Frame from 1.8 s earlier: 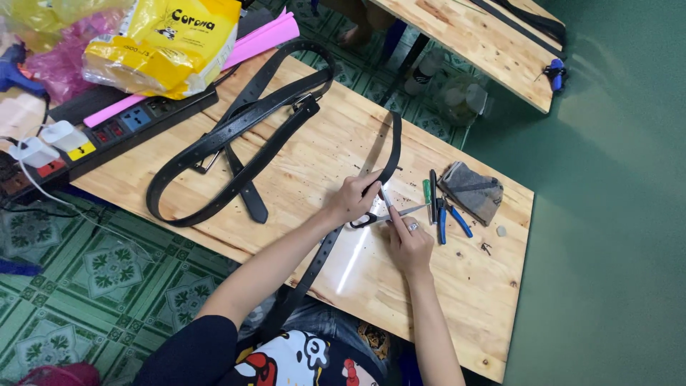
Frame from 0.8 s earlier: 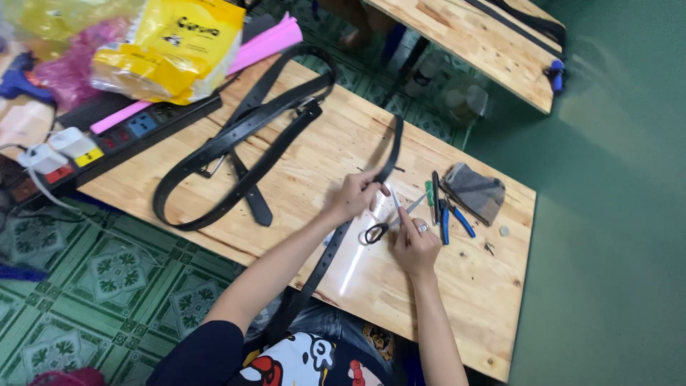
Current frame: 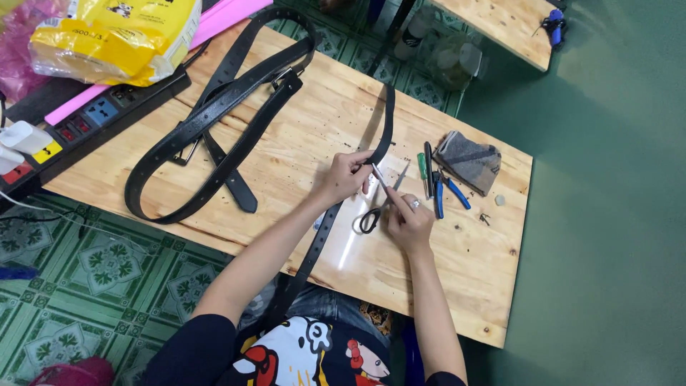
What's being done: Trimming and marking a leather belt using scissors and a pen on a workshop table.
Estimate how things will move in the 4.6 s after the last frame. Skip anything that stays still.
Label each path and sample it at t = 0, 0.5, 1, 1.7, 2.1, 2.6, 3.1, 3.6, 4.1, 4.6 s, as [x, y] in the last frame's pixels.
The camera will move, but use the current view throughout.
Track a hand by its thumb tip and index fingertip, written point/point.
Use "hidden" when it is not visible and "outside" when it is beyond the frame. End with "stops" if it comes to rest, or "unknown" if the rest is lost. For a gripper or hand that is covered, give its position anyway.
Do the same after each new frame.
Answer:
black-handled scissors: [387, 200] [389, 200] [406, 196] [402, 195] [390, 197] [401, 196] [389, 200] [403, 197] [392, 198] [393, 195]
left hand: [369, 168]/[382, 152] [371, 167]/[382, 150] [368, 167]/[380, 151] [368, 170]/[382, 155] [367, 171]/[378, 155] [369, 168]/[382, 157] [372, 158]/[377, 174] [372, 152]/[382, 172] [375, 155]/[376, 179] [376, 154]/[380, 178]
right hand: [395, 202]/[386, 190] [401, 199]/[391, 186] [414, 198]/[409, 182] [407, 196]/[406, 181] [398, 200]/[391, 186] [404, 197]/[402, 184] [393, 199]/[387, 190] [405, 196]/[403, 182] [398, 200]/[394, 189] [399, 199]/[393, 188]

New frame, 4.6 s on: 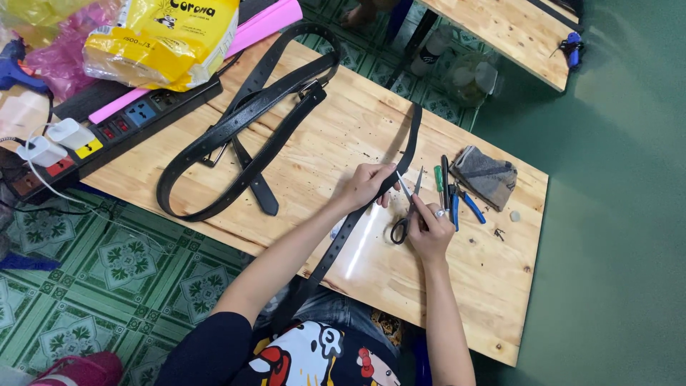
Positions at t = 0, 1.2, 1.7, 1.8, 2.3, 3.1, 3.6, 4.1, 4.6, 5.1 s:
left hand: [399, 165]/[401, 188] [400, 161]/[395, 189] [393, 164]/[397, 183] [397, 165]/[398, 187] [392, 163]/[398, 162] [393, 173]/[395, 179] stops
right hand: [418, 210]/[412, 198] [427, 206]/[426, 193] [419, 207]/[415, 196] [421, 207]/[422, 196] [422, 210]/[422, 197] [422, 211]/[419, 201] [417, 210]/[415, 197] [411, 211]/[412, 197] stops

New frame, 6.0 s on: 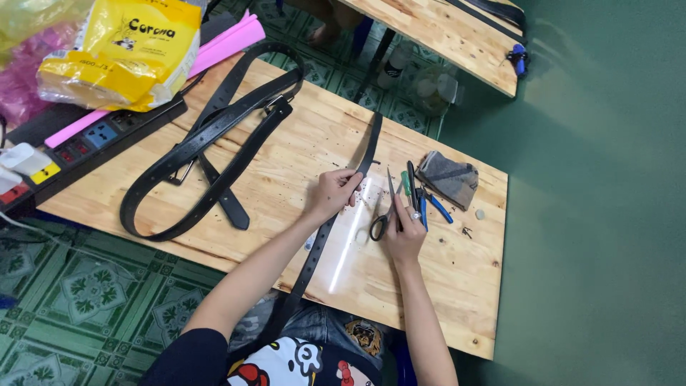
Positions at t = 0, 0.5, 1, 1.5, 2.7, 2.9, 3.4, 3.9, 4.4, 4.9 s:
black-handled scissors: [392, 208] [384, 209] [380, 212] [395, 209] [394, 210] [393, 209] [392, 209] [386, 215] [379, 213] [395, 207]
left hand: [362, 177]/[365, 185] [362, 180]/[362, 190] [359, 185]/[359, 194] [359, 184]/[356, 187] [367, 190]/[370, 181] [366, 191]/[368, 184] [365, 196]/[368, 184] [358, 181]/[365, 172] stops
right hand: [396, 211]/[395, 196] [388, 212]/[386, 200] [384, 214]/[381, 201] [397, 212]/[397, 199] [398, 211]/[397, 199] [397, 212]/[397, 199] [394, 213]/[394, 200] [388, 217]/[387, 204] [383, 216]/[379, 203] [399, 210]/[398, 195]

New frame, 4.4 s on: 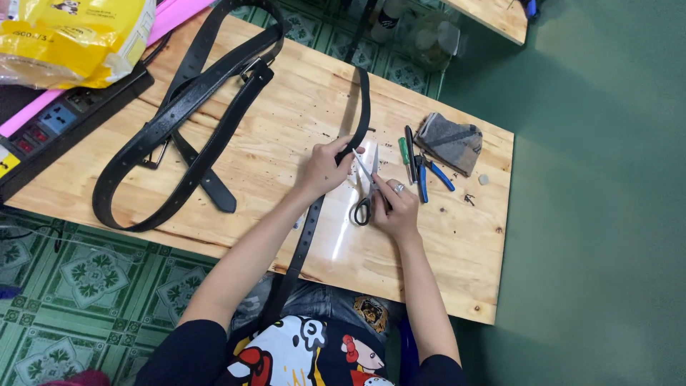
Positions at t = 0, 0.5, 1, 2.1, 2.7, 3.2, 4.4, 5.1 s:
black-handled scissors: [373, 188] [391, 180] [376, 189] [380, 191] [375, 192] [382, 183] stops
left hand: [353, 158]/[361, 143] [353, 156]/[360, 140] [349, 157]/[365, 151] [348, 159]/[364, 154] [346, 159]/[361, 153] [346, 152]/[355, 149] [346, 152]/[349, 161] [348, 153]/[344, 166]
right hand: [377, 191]/[372, 176] [395, 183]/[393, 167] [380, 192]/[375, 178] [382, 193]/[378, 180] [378, 193]/[373, 181] [384, 187]/[384, 172] [393, 184]/[393, 171] [389, 185]/[387, 171]

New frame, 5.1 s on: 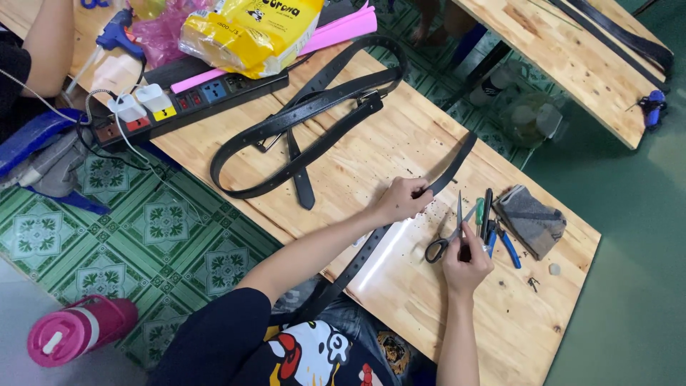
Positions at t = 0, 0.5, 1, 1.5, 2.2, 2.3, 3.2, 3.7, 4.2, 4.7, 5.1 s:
black-handled scissors: [456, 233] [454, 233] [453, 232] [449, 235] [445, 237] [444, 236] [473, 234] [448, 233] stops
left hand: [430, 194]/[422, 204] [428, 193]/[421, 203] [429, 193]/[423, 202] [433, 191]/[431, 200] [437, 197]/[440, 192] [435, 198]/[440, 191] [432, 198]/[443, 196] [433, 202]/[443, 197] [432, 197]/[440, 199] [436, 198]/[423, 206] [438, 195]/[426, 206]
right hand: [458, 237]/[461, 224] [455, 238]/[459, 225] [455, 236]/[459, 223] [450, 239]/[454, 227] [446, 241]/[447, 226] [446, 241]/[445, 226] [472, 240]/[478, 225] [452, 236]/[455, 220] stops

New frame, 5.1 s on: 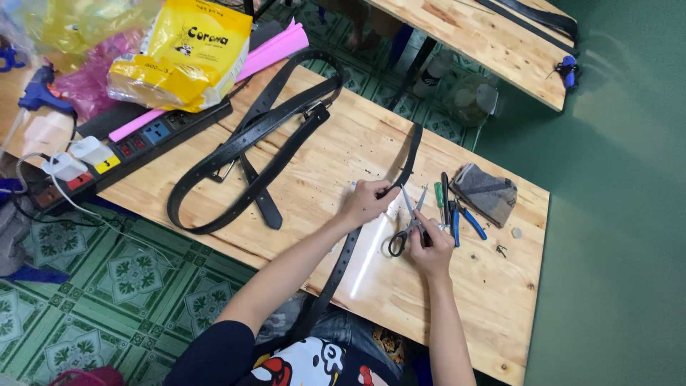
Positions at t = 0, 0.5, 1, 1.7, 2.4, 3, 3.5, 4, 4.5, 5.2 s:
left hand: [396, 189]/[388, 201] [395, 189]/[391, 199] [395, 190]/[393, 202] [393, 189]/[390, 200] [394, 185]/[398, 189] [399, 188]/[409, 176] [396, 191]/[404, 176] [399, 187]/[407, 176] [388, 183]/[394, 172] [392, 178]/[391, 186]
right hand: [414, 227]/[412, 212] [416, 227]/[416, 212] [415, 229]/[415, 214] [414, 229]/[413, 213] [420, 224]/[421, 209] [429, 223]/[422, 212] [423, 220]/[419, 207] [414, 220]/[411, 208] [422, 223]/[423, 211] [411, 225]/[415, 215]

